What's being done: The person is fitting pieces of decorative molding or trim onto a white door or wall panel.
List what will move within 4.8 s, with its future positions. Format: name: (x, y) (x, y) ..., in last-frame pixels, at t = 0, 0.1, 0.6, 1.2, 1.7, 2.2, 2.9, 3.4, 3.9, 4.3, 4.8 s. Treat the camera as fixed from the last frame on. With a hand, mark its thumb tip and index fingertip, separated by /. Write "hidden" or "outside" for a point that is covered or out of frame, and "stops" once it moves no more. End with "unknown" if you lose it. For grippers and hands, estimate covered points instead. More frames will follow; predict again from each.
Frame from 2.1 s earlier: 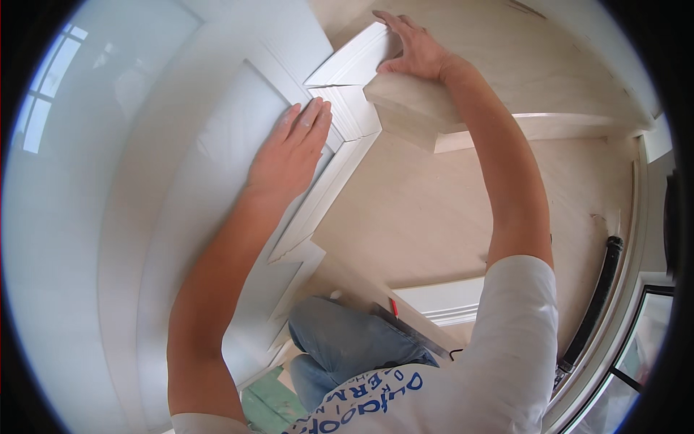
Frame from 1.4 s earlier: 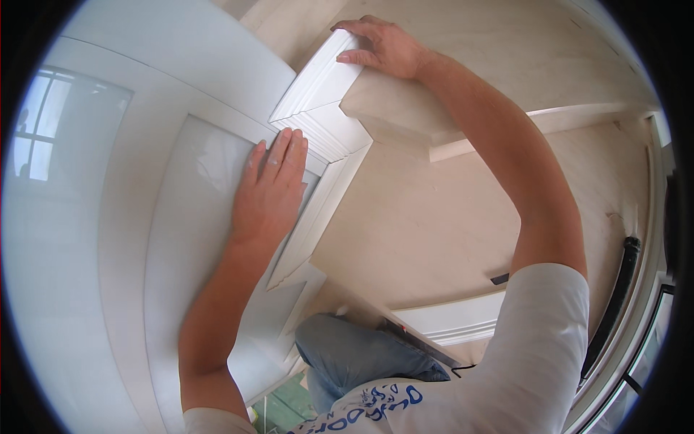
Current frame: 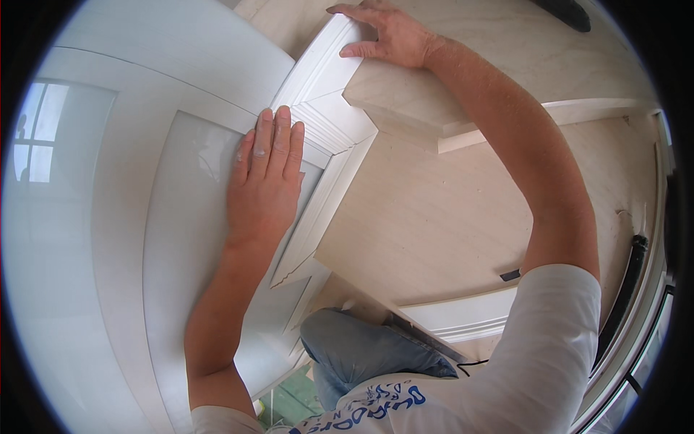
short white mitered molding piece: (322, 64) (322, 65) (321, 66) (324, 65) (316, 76) (322, 76) (317, 82) (314, 82) (310, 79) (316, 73) (315, 72)
left hand: (296, 173)/(298, 125) (297, 173)/(297, 126) (299, 173)/(299, 126) (304, 170)/(302, 126) (301, 165)/(302, 128) (298, 165)/(303, 131) (298, 164)/(303, 127) (302, 159)/(304, 123) (296, 159)/(302, 130) (289, 162)/(297, 128) unknown
right hand: (348, 52)/(335, 9) (350, 54)/(339, 10) (351, 55)/(340, 11) (351, 58)/(339, 9) (343, 77)/(311, 40) (341, 59)/(318, 41) (329, 66)/(310, 51) (326, 73)/(309, 54) (319, 70)/(301, 47) (320, 46)/(323, 2) (323, 49)/(330, 9)

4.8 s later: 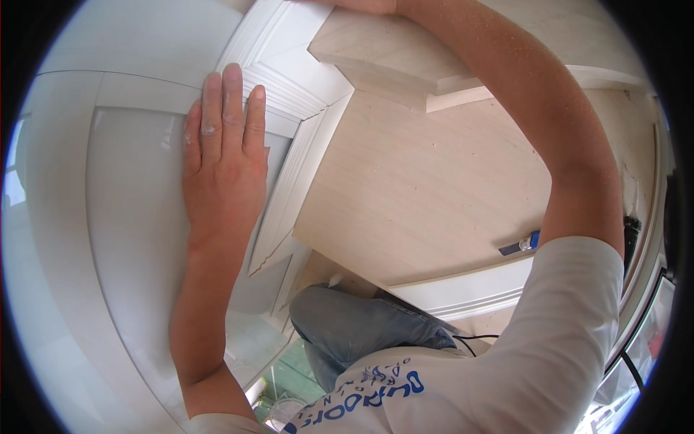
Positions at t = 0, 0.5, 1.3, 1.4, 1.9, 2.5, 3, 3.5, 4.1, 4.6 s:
short white mitered molding piece: (274, 28) (275, 30) (280, 26) (281, 29) (282, 31) (280, 26) (274, 26) (271, 27) (260, 34) (264, 33)
right hand: outside (285, 11)/outside (292, 12)/outside (295, 14)/outside (294, 12)/outside (294, 13)/outside (290, 13)/outside (286, 9)/outside stops

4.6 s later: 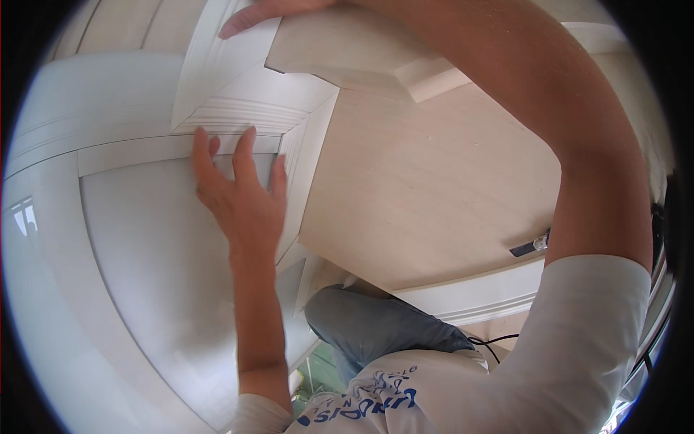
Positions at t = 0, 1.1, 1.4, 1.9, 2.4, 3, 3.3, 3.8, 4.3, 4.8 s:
left hand: (273, 158)/(249, 129) (253, 173)/(250, 151) (225, 183)/(189, 152) (190, 130)/(176, 127) (184, 131)/(170, 132) (184, 130)/(170, 133) (183, 131)/(170, 134) (183, 133)/(175, 129) (212, 151)/(183, 131) (244, 169)/(205, 133)
right hand: (232, 33)/outside (240, 38)/outside (249, 48)/(210, 1) (244, 43)/(199, 2) (230, 12)/outside (236, 21)/outside (237, 20)/outside (253, 38)/outside (255, 37)/outside (260, 40)/outside

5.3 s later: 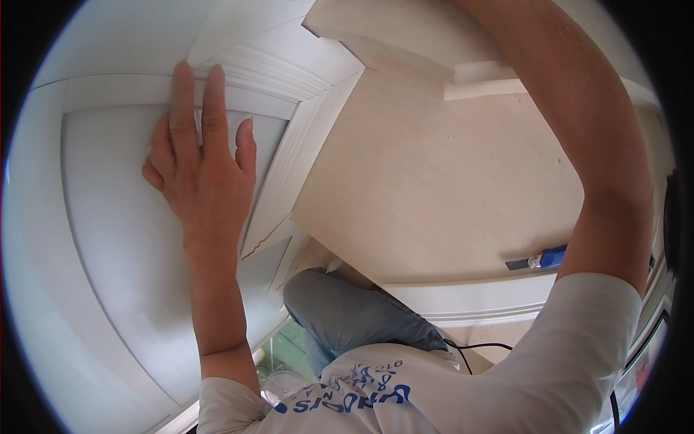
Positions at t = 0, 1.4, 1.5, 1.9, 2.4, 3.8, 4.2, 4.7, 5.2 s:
short white mitered molding piece: (249, 16) (264, 3) (266, 2) outside hidden (447, 198) stops
long white mitered molding piece: (296, 158) (296, 158) (296, 158) (296, 158) (296, 158) (297, 158) (293, 172) (292, 172) (280, 193)
left hand: (240, 124)/(217, 76) (253, 131)/(219, 78) (252, 162)/(212, 115) (278, 305)/(253, 291) (323, 332)/(304, 317) (307, 299)/(310, 288) (277, 223)/(303, 228) (279, 223)/(294, 228) (258, 247)/(248, 241)

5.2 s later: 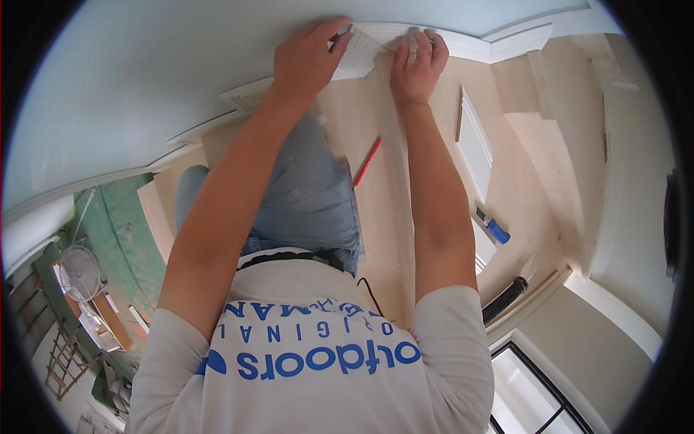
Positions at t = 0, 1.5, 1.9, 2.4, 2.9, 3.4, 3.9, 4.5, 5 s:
long white mitered molding piece: (421, 39) hidden hidden (369, 28) (389, 27) (385, 31) (365, 27) hidden hidden
left hand: (350, 36)/(344, 22) (346, 33)/(347, 20) (348, 26)/(343, 15) (355, 27)/(346, 15) (345, 28)/(340, 15) (345, 29)/(340, 18) (348, 24)/(340, 16) (346, 25)/(337, 19) (334, 43)/(324, 42)
right hand: (400, 42)/(412, 31) (428, 38)/(437, 24) (433, 37)/(442, 25) (434, 39)/(444, 27) (442, 37)/(464, 40) (438, 32)/(467, 42) stops

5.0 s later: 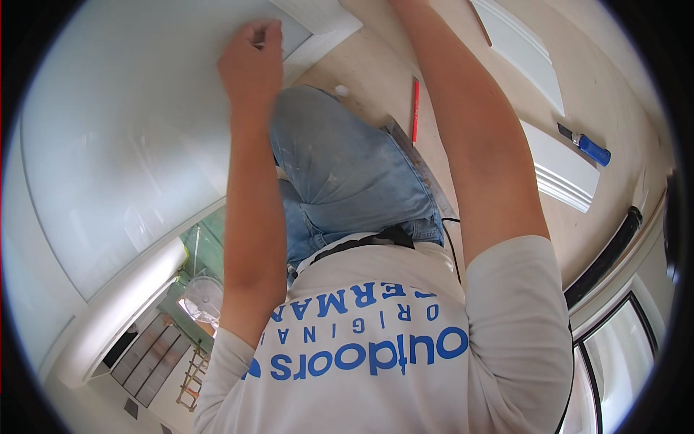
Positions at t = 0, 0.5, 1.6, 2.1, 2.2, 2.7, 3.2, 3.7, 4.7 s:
long white mitered molding piece: hidden hidden outside outside outside outside outside outside (324, 96)
left hand: (278, 24)/(275, 28) (367, 110)/(366, 106) (364, 104)/(366, 98) (364, 104)/(367, 98) (364, 104)/(366, 98) (361, 109)/(362, 104) (357, 110)/(358, 109) (356, 110)/(356, 104) (347, 105)/(323, 76)
right hand: outside outside outside outside outside outside outside outside (355, 86)/(318, 75)

